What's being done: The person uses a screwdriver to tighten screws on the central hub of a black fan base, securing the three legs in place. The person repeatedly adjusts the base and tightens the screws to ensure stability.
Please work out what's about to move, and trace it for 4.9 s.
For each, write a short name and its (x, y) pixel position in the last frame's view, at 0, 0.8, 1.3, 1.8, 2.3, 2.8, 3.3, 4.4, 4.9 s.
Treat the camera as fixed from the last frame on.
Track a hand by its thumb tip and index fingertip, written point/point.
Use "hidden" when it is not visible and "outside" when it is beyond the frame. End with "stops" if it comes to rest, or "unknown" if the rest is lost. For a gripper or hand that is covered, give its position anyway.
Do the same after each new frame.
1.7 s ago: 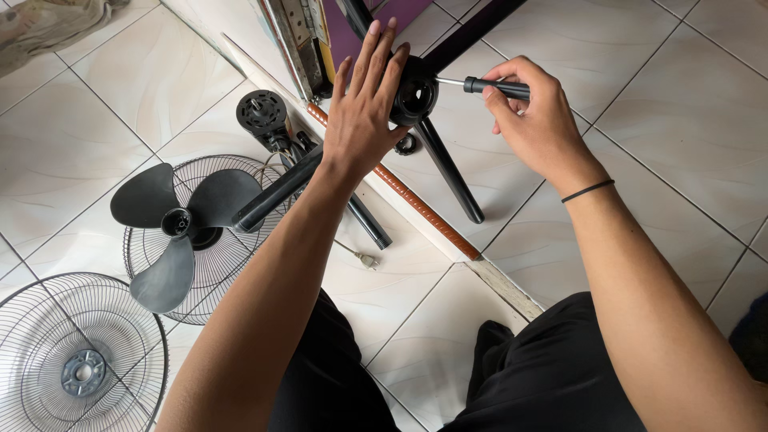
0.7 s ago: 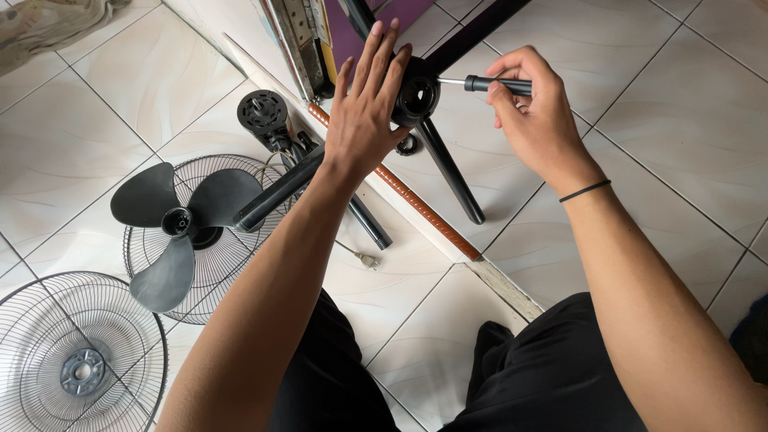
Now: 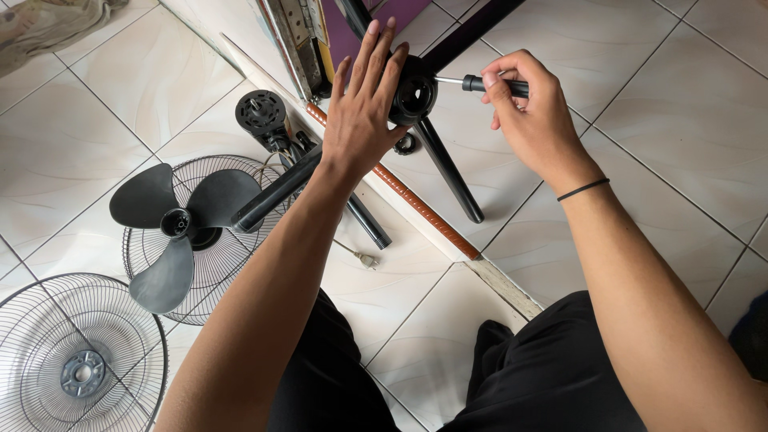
right hand: (483, 74)/(485, 80) (484, 83)/(487, 96) (479, 90)/(483, 86) (478, 91)/(482, 86) (482, 87)/(486, 77) (483, 80)/(483, 88) (482, 78)/(485, 93) (483, 75)/(484, 90) (486, 81)/(488, 96)

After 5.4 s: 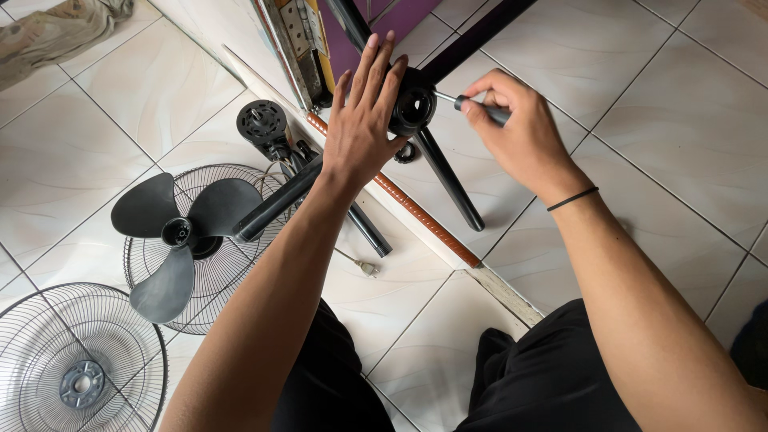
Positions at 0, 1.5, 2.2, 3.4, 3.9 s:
right hand: (466, 107)/(472, 103) (462, 118)/(468, 100) (477, 94)/(485, 113) (476, 94)/(482, 91) (479, 87)/(482, 101)

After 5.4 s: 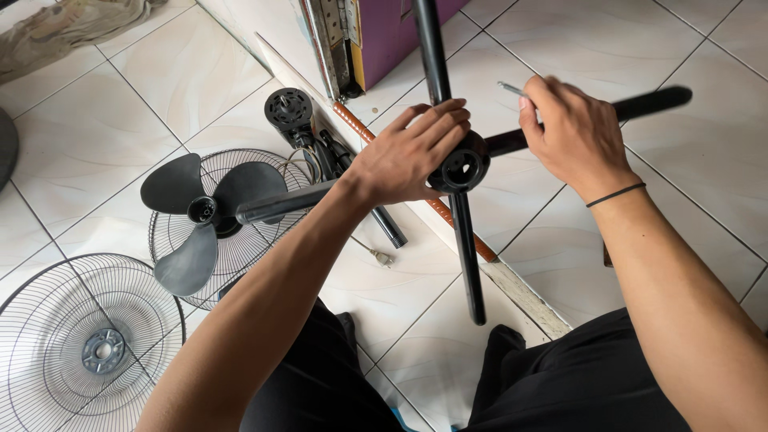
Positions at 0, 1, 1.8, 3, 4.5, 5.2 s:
black cross-legged fan base: (460, 163) (457, 170) (465, 147) (447, 118) stops
black-handled screwdriver: (528, 98) (512, 155) (518, 145) (512, 106) (506, 93) (507, 100)
left hand: (453, 190)/(464, 123) (433, 203)/(475, 138) (472, 201)/(455, 100) (429, 150)/(448, 78) (426, 151)/(442, 75) (426, 155)/(439, 75)
right hand: (525, 99)/(534, 100) (504, 158)/(508, 174) (509, 144)/(512, 168) (500, 110)/(497, 85) (504, 75)/(523, 87) (504, 97)/(510, 94)

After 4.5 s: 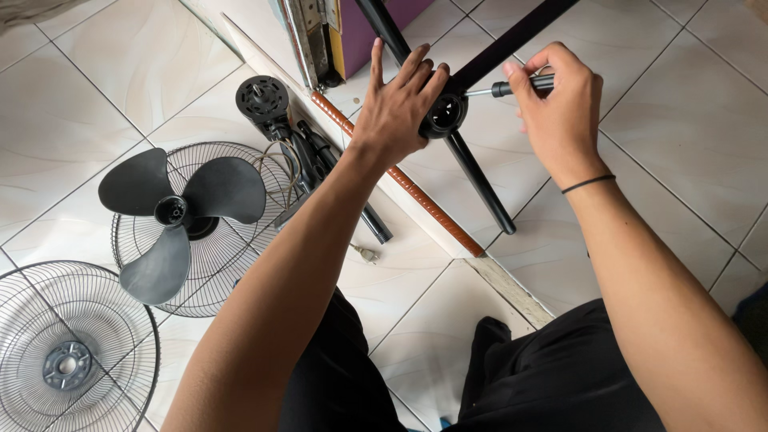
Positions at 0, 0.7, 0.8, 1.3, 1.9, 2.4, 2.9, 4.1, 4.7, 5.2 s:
right hand: (508, 68)/(525, 81) (509, 92)/(515, 89) (512, 88)/(515, 108) (517, 86)/(522, 89) (511, 91)/(520, 83) (519, 81)/(528, 82) (518, 81)/(522, 88) (513, 85)/(520, 75) (508, 91)/(522, 72) (513, 88)/(524, 79)

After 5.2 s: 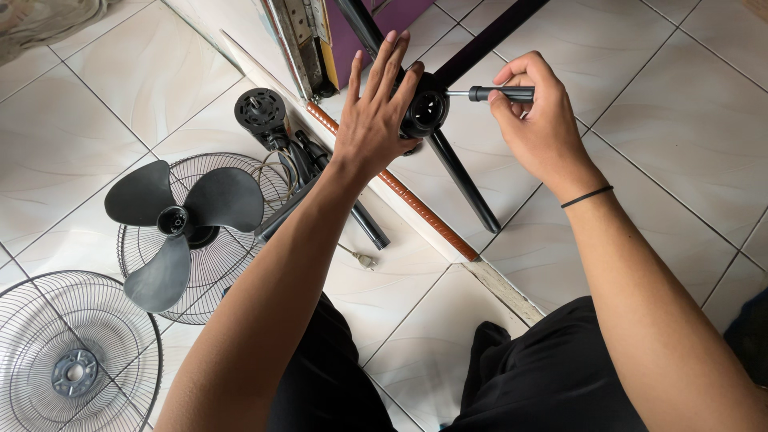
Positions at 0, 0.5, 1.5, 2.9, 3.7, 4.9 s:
right hand: (490, 93)/(499, 84) (490, 90)/(504, 80) (493, 83)/(498, 100) (480, 97)/(491, 84) (483, 96)/(490, 93) (487, 95)/(492, 103)

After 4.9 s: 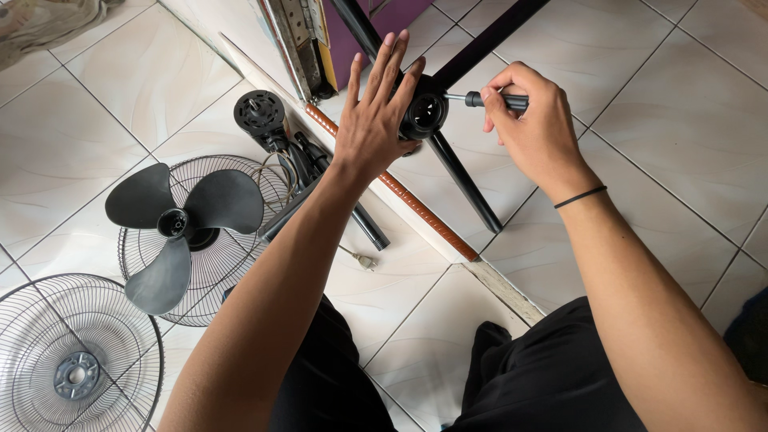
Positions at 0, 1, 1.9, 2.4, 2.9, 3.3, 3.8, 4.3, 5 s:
right hand: (486, 97)/(491, 105) (485, 96)/(493, 107) (489, 99)/(491, 104) (485, 96)/(489, 97) (485, 96)/(499, 104) (489, 92)/(498, 92) (483, 100)/(492, 87) (489, 94)/(496, 104) (482, 103)/(491, 92)

